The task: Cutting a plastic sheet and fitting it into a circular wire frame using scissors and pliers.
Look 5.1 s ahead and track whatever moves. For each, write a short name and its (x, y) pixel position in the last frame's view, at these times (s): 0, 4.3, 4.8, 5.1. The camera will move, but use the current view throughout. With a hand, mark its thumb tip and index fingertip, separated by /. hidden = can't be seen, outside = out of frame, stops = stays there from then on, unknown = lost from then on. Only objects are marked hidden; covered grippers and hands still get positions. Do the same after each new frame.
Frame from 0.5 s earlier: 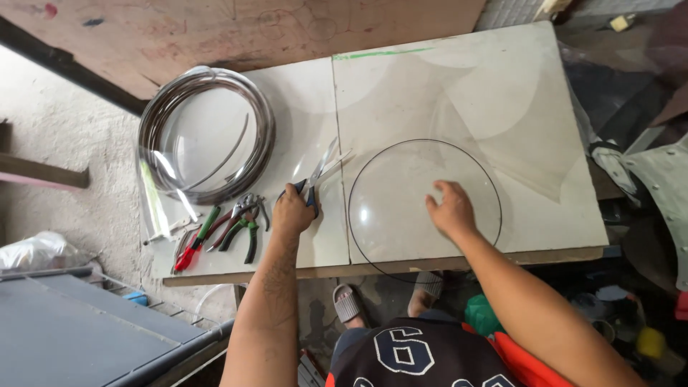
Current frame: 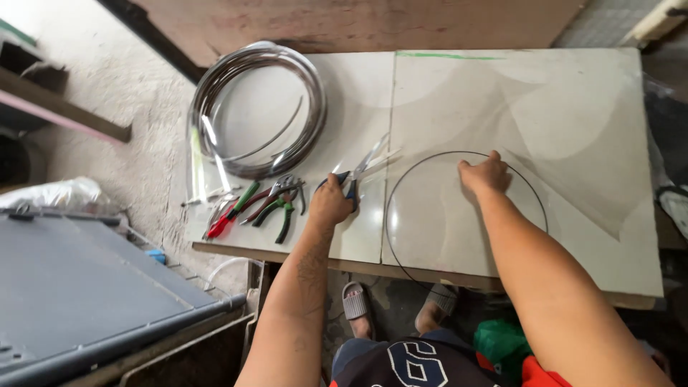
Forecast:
blue-handled scissors: (354, 175) (347, 234) stops
large clear plastic sheet: (258, 124) (262, 165) (346, 155) (421, 190)
right hand: (461, 162)/(493, 155) (488, 274)/(483, 255) (403, 320)/(401, 310) (480, 370)/(466, 360)

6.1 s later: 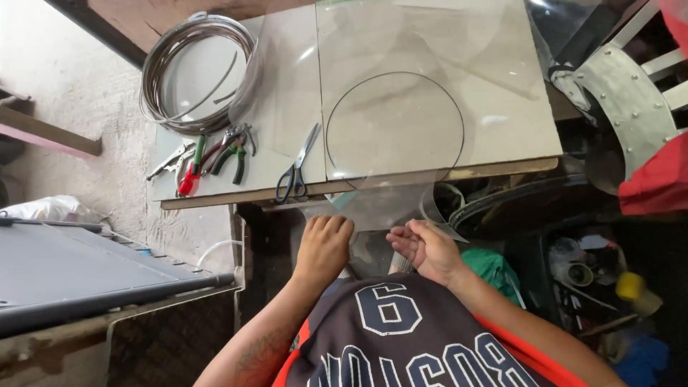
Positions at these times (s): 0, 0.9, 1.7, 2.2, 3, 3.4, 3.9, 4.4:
large clear plastic sheet: (360, 118) (340, 125) (363, 106) (355, 109) (351, 119) stops
left hand: (345, 235)/(348, 230) (332, 225)/(315, 201) (348, 172)/(355, 131) (385, 243)/(366, 218) (404, 230)/(377, 189) (392, 223)/(383, 189) (396, 244)/(373, 240) (390, 247)/(380, 229)
right hand: (414, 219)/(408, 227) (445, 197)/(431, 211) (403, 209)/(403, 159) (394, 233)/(383, 186) (385, 214)/(388, 208) (379, 221)/(382, 219) (408, 233)/(383, 206) (389, 229)/(384, 220)

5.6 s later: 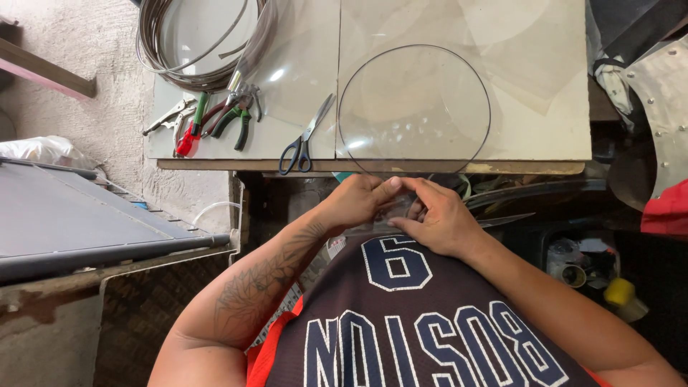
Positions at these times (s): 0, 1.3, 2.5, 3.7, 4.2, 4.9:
left hand: (400, 181)/(387, 205) (401, 176)/(391, 168) (398, 178)/(387, 169) (393, 183)/(393, 180) (392, 199)/(392, 194) (390, 196)/(389, 189)
right hand: (392, 220)/(397, 183) (395, 217)/(401, 173) (391, 217)/(397, 174) (398, 222)/(397, 183) (398, 225)/(396, 191) (396, 228)/(391, 195)

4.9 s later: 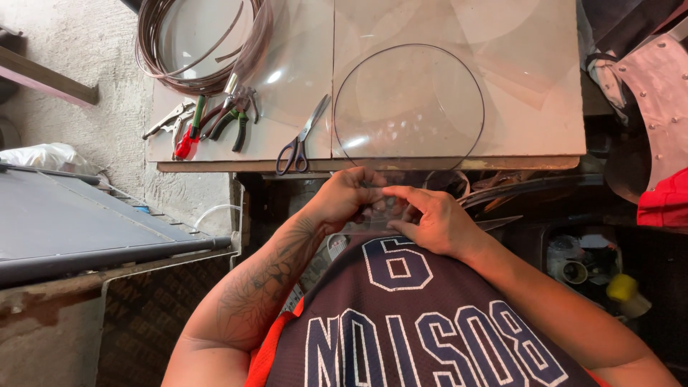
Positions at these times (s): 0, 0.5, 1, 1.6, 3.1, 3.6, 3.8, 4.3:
left hand: (383, 192)/(383, 186) (386, 187)/(380, 185) (383, 201)/(381, 203) (384, 209)/(381, 213) (396, 228)/(378, 210) (391, 206)/(377, 195) (383, 200)/(378, 181) (390, 189)/(378, 150)
right hand: (389, 224)/(383, 192) (392, 223)/(388, 188) (396, 214)/(390, 188) (384, 214)/(385, 208) (401, 217)/(396, 202) (397, 212)/(406, 193) (397, 207)/(400, 178) (392, 200)/(389, 174)

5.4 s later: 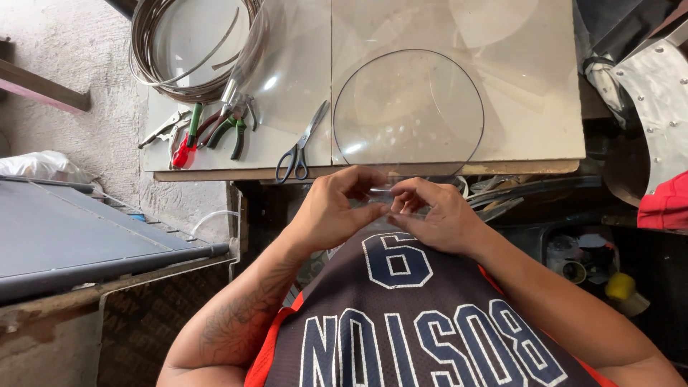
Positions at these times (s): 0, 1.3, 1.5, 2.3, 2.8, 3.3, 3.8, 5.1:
left hand: (388, 213)/(383, 183) (391, 213)/(387, 188) (392, 218)/(393, 202) (387, 233)/(399, 210) (387, 225)/(402, 210) (388, 220)/(399, 212) (385, 221)/(397, 215) (385, 224)/(395, 204)
right hand: (390, 217)/(391, 194) (392, 209)/(394, 207) (390, 213)/(396, 211) (394, 204)/(397, 196) (397, 203)/(397, 194) (397, 204)/(396, 194) (397, 207)/(394, 198) (398, 207)/(404, 205)

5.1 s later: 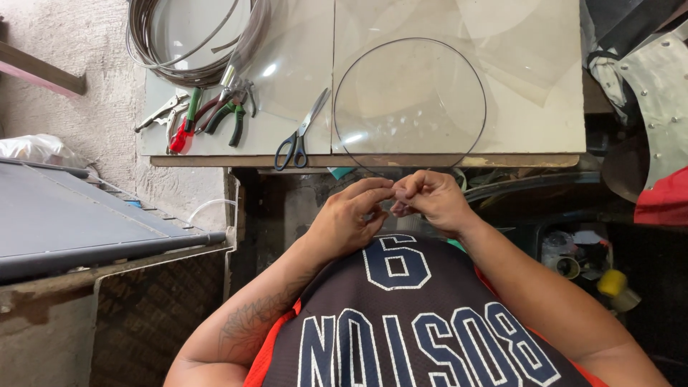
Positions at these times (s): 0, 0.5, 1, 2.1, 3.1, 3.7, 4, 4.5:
left hand: (384, 211)/(395, 191) (386, 206)/(394, 183) (392, 208)/(398, 187) (395, 218)/(398, 204) (389, 212)/(388, 206) (392, 218)/(391, 220) (397, 224)/(397, 226) (383, 227)/(389, 220)
right hand: (397, 195)/(404, 193) (398, 195)/(401, 183) (394, 201)/(400, 192) (398, 211)/(394, 206) (397, 214)/(395, 208) (400, 225)/(396, 221) (408, 217)/(401, 203) (400, 226)/(395, 221)

